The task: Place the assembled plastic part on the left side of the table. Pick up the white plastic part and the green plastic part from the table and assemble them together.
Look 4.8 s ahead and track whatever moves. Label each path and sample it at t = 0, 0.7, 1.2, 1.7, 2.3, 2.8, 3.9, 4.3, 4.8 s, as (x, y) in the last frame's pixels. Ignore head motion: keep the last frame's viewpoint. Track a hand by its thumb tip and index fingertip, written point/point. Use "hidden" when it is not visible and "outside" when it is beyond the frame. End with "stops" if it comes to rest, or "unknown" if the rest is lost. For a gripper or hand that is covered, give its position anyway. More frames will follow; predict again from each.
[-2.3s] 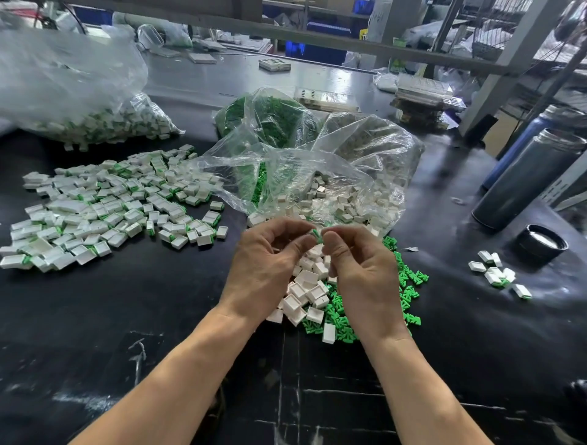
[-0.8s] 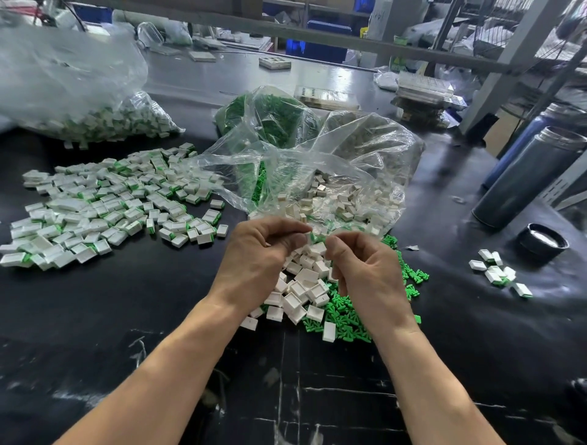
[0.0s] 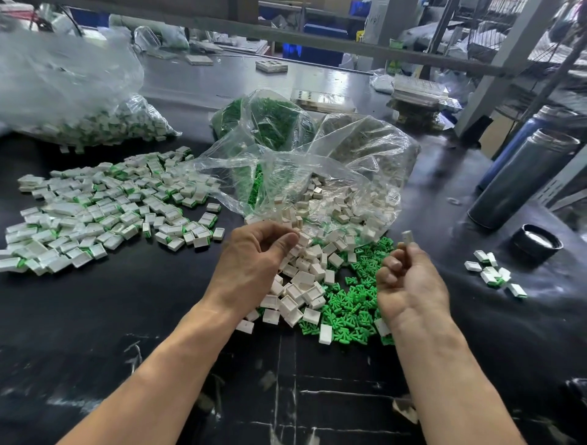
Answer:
white plastic housing: (407, 237) (384, 238) (306, 248) (218, 232) hidden hidden (218, 241) stops
white plastic housing: hidden hidden hidden hidden hidden (283, 265) (304, 234) (306, 236) (315, 243)
left hand: (296, 236)/(299, 232) (285, 244)/(283, 238) (311, 254)/(309, 240) (219, 233)/(213, 224) (276, 248)/(268, 246) (296, 268)/(284, 257) (305, 241)/(305, 229) (309, 242)/(308, 233) (316, 248)/(316, 241)
right hand: (403, 240)/(399, 244) (380, 238)/(381, 243) (311, 247)/(312, 261) (343, 245)/(333, 243) (325, 257)/(332, 266) (333, 262)/(334, 258) (332, 278)/(337, 278) (331, 269)/(337, 276) (335, 230)/(329, 237)

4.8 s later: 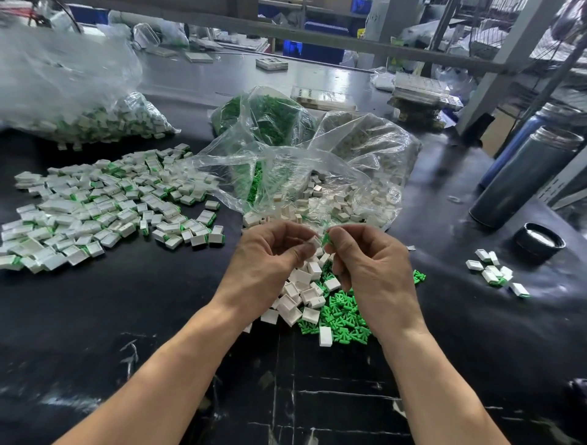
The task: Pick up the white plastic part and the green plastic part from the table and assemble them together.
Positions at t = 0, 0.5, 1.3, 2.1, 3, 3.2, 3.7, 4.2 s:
green plastic clip: (326, 239) (323, 241) (321, 239) (319, 239) (315, 237) (315, 234) (316, 239) (312, 248)
left hand: (315, 246)/(315, 239) (314, 248)/(318, 242) (313, 246)/(316, 241) (312, 246)/(314, 240) (308, 241)/(313, 232) (307, 240)/(312, 230) (308, 246)/(311, 239) (302, 254)/(308, 247)
right hand: (334, 227)/(328, 234) (329, 233)/(327, 237) (328, 238)/(325, 235) (323, 238)/(320, 236) (320, 240)/(319, 239) (318, 238)/(318, 235) (321, 246)/(318, 245) (317, 252)/(314, 249)

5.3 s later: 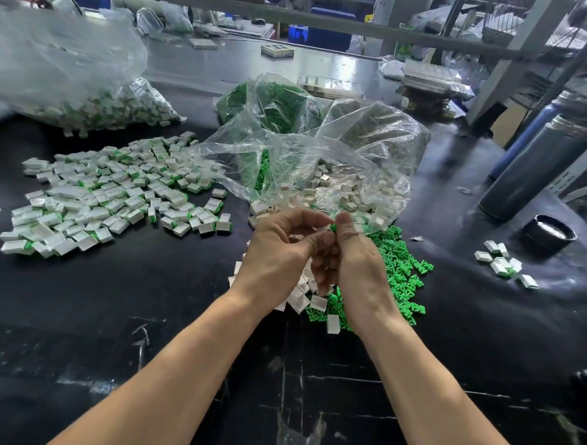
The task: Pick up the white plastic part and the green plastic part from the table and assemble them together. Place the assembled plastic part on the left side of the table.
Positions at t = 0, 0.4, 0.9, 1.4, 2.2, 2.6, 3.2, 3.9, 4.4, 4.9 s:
white plastic housing: (328, 228) (334, 232) (337, 233) (334, 233) (314, 222) (315, 228) hidden hidden (204, 231) (204, 231)
green plastic clip: (333, 227) (339, 231) (341, 233) (332, 229) (319, 222) (322, 227) hidden hidden (213, 230) (213, 230)
white plastic housing: hidden hidden hidden hidden hidden hidden hidden hidden (290, 220) (316, 231)
left hand: (327, 234)/(329, 227) (332, 238)/(334, 229) (342, 240)/(342, 235) (339, 237)/(340, 235) (318, 229)/(316, 217) (320, 237)/(317, 223) (201, 221)/(211, 207) (263, 233)/(261, 239) (296, 229)/(294, 213) (319, 240)/(321, 223)
right hand: (344, 208)/(306, 247) (353, 206)/(308, 256) (353, 216)/(312, 237) (350, 215)/(313, 235) (323, 221)/(322, 225) (332, 221)/(328, 234) (354, 232)/(351, 240) (346, 264)/(350, 268) (349, 233)/(347, 229) (331, 228)/(330, 225)

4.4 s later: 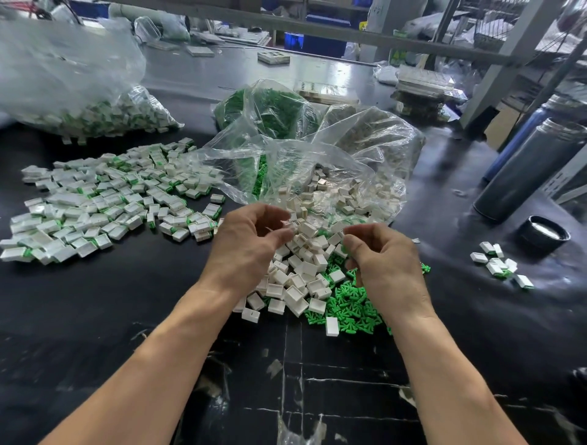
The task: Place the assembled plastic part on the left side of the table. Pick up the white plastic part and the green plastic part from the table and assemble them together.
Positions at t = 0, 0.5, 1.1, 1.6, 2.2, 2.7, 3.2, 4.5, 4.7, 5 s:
white plastic housing: (288, 224) (314, 234) (318, 237) (314, 234) (312, 238) (313, 241) (311, 232) (335, 240) stops
green plastic clip: hidden (324, 233) (324, 235) (319, 235) (316, 239) (316, 238) (317, 232) (337, 239) stops
left hand: (294, 232)/(292, 217) (317, 243)/(319, 226) (319, 243)/(319, 232) (317, 240)/(315, 229) (307, 247)/(314, 241) (304, 249)/(311, 244) (309, 238)/(311, 232) (336, 246)/(336, 243) stops
right hand: (346, 235)/(344, 232) (328, 231)/(327, 228) (328, 228)/(329, 228) (324, 236)/(323, 238) (320, 242)/(319, 241) (320, 248)/(317, 247) (334, 223)/(319, 237) (347, 219)/(310, 243) (346, 221)/(311, 248) (344, 220)/(310, 249)

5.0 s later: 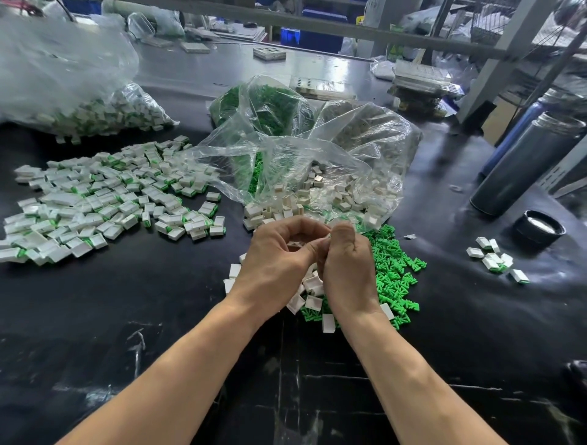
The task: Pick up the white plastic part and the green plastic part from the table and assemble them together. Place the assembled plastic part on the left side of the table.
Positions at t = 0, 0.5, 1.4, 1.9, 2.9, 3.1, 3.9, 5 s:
white plastic housing: (327, 236) (328, 236) (308, 231) (268, 231) (199, 232) stops
green plastic clip: (332, 235) (331, 234) (314, 229) hidden hidden hidden hidden hidden
left hand: (332, 242)/(333, 239) (330, 241)/(330, 238) (316, 239)/(315, 225) (227, 218)/(224, 218) (287, 251)/(281, 249) (289, 247)/(281, 252) (287, 260)/(284, 258) (298, 247)/(294, 241)
right hand: (340, 216)/(305, 246) (342, 215)/(305, 244) (320, 224)/(318, 232) (355, 207)/(354, 257) (337, 249)/(344, 255) (349, 242)/(351, 240) (338, 264)/(346, 267) (341, 256)/(345, 266)

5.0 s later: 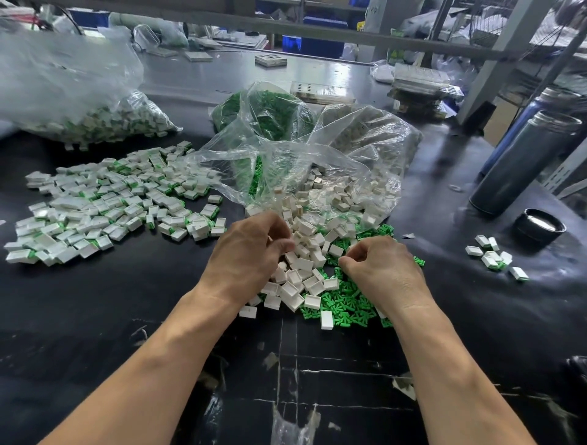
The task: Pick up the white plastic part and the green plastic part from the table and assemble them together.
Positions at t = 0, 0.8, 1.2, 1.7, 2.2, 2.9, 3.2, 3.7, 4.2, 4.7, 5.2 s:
white plastic housing: (290, 238) (311, 233) (309, 233) (308, 228) (307, 233) (305, 237) (308, 236) (309, 238) (328, 241) (332, 238) (328, 234)
green plastic clip: hidden (317, 231) (314, 232) (313, 228) (312, 233) (309, 237) (312, 234) (313, 236) (335, 241) (337, 238) (332, 233)
left hand: (296, 246)/(292, 240) (311, 238)/(310, 230) (310, 238)/(309, 230) (308, 232)/(309, 226) (304, 240)/(308, 235) (300, 244)/(308, 240) (302, 242)/(309, 239) (302, 245)/(311, 244) (327, 243)/(330, 239) stops
right hand: (339, 254)/(343, 265) (326, 223)/(322, 232) (319, 229)/(318, 230) (316, 228)/(315, 229) (315, 234)/(314, 233) (313, 239)/(309, 237) (316, 239)/(310, 236) (317, 242)/(311, 242) (341, 209)/(308, 248) (342, 216)/(314, 248) (344, 216)/(311, 246)

